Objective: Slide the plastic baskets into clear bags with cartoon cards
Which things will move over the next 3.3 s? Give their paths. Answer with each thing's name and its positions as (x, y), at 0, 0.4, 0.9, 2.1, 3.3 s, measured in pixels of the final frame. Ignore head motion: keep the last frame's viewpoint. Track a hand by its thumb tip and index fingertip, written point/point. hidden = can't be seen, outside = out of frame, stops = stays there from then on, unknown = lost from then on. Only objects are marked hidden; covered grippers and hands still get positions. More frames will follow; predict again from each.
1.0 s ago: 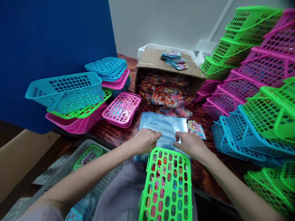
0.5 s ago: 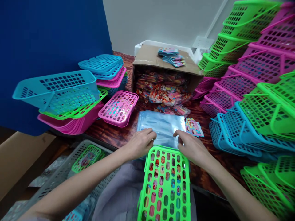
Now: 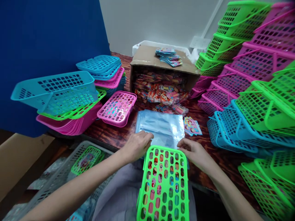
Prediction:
clear plastic bag: (161, 131) (162, 131) (162, 131) (163, 133) (165, 141)
left hand: (150, 139)/(151, 141) (149, 139)/(150, 142) (151, 147)/(147, 145) (148, 141)/(148, 145) (137, 175)/(144, 176)
right hand: (179, 149)/(178, 149) (180, 149)/(179, 153) (181, 149)/(179, 152) (184, 150)/(182, 154) (189, 197)/(183, 190)

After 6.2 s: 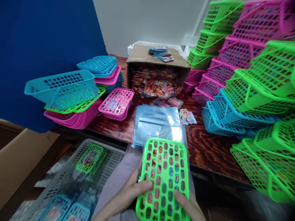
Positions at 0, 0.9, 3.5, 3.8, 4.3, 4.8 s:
green lidded plastic basket: (164, 178) (171, 170) (160, 163) (163, 140) (166, 131) (162, 131)
clear plastic bag: (164, 153) (166, 154) (160, 159) (163, 143) (165, 134) (162, 133)
left hand: (151, 183)/(154, 160) (143, 167)/(147, 170) (152, 164)/(153, 151) (154, 141)/(154, 134) (156, 135)/(156, 129) (144, 135)/(147, 132)
right hand: (176, 186)/(172, 170) (179, 170)/(171, 168) (177, 169)/(174, 156) (182, 149)/(175, 142) (181, 142)/(177, 136) (182, 141)/(175, 135)

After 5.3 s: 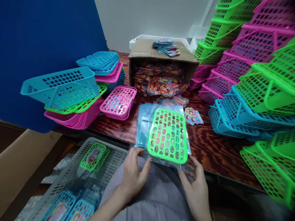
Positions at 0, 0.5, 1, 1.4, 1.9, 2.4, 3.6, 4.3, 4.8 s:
left hand: (148, 158)/(146, 153) (143, 158)/(144, 153) (142, 155)/(144, 147) (142, 154)/(144, 148) (144, 157)/(145, 148) (151, 158)/(160, 149) (162, 150)/(161, 133) (151, 153)/(155, 138) (149, 158)/(163, 156)
right hand: (182, 167)/(188, 158) (177, 176)/(177, 182) (165, 169)/(164, 163) (167, 167)/(167, 161) (168, 168)/(167, 159) (169, 170)/(166, 159) (178, 173)/(185, 156) (196, 115)/(201, 114) (207, 113)/(208, 115)

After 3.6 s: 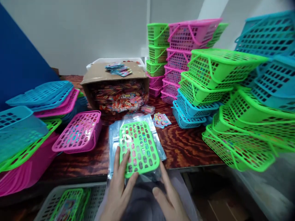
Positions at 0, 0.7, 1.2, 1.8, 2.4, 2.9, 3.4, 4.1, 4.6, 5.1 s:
cartoon card: hidden (164, 118) (166, 118) outside (149, 211) (134, 196) (140, 183) (139, 164) (134, 143) (134, 143)
left hand: (133, 172)/(129, 153) (123, 180)/(121, 162) (122, 188)/(132, 179) (128, 181)/(136, 179) (129, 173)/(133, 171) (131, 170)/(134, 171) (133, 176)/(136, 177) (131, 180)/(137, 177) (129, 179)/(136, 175) (131, 186)/(139, 180)
right hand: (155, 189)/(160, 165) (164, 120)/(168, 118) (169, 117)/(170, 118) (169, 208)/(172, 213) (158, 198)/(162, 194) (140, 194)/(148, 194) (147, 184)/(152, 185) (135, 208)/(135, 184) (132, 174)/(131, 154) (145, 202)/(137, 186)

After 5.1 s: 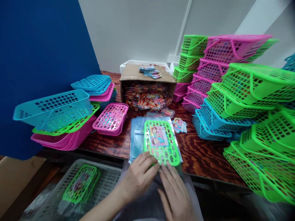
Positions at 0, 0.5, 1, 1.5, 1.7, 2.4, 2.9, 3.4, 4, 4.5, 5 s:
green lidded plastic basket: (161, 142) (161, 142) (161, 141) (161, 140) (161, 140) (160, 141) (160, 140) (118, 184) outside (57, 209) (58, 207)
clear plastic bag: (161, 144) (161, 145) (160, 143) (161, 143) (161, 143) (161, 145) (164, 138) (127, 179) outside (66, 207) (68, 208)
cartoon card: (159, 136) (159, 136) (159, 135) (158, 135) (158, 135) (158, 135) (159, 139) (113, 177) (46, 219) (51, 206) (52, 205)
left hand: (155, 169)/(162, 167) (148, 170)/(135, 152) (155, 162)/(145, 144) (154, 160)/(142, 144) (154, 159)/(143, 144) unknown
right hand: (163, 187)/(159, 171) (175, 166)/(176, 163) (175, 166)/(172, 168) (178, 167)/(176, 174) (177, 167)/(175, 173) (175, 139)/(168, 140) unknown

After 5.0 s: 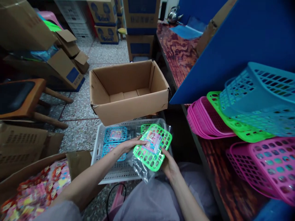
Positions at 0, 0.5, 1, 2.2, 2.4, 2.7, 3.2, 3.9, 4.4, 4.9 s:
green lidded plastic basket: (153, 147) (156, 149) (153, 153) (163, 150) (164, 150) (165, 152) stops
clear plastic bag: (151, 150) (154, 151) (151, 155) (160, 153) (161, 152) (162, 152) stops
cartoon card: (153, 142) (155, 145) (152, 148) (162, 146) (164, 147) (165, 148) (167, 149) (167, 150) stops
left hand: (146, 143)/(148, 137) (149, 142)/(151, 143) (149, 142)/(150, 141) (147, 165)/(150, 166) (149, 174)/(156, 171) (152, 171)/(159, 160) (154, 170)/(162, 164) (160, 176)/(167, 164) (158, 175)/(166, 163) (159, 176)/(166, 162)
right hand: (162, 148)/(160, 143) (165, 151)/(164, 144) (163, 155)/(163, 146) (172, 155)/(170, 150) (173, 156)/(171, 151) (173, 157)/(171, 151) (173, 158)/(172, 150) stops

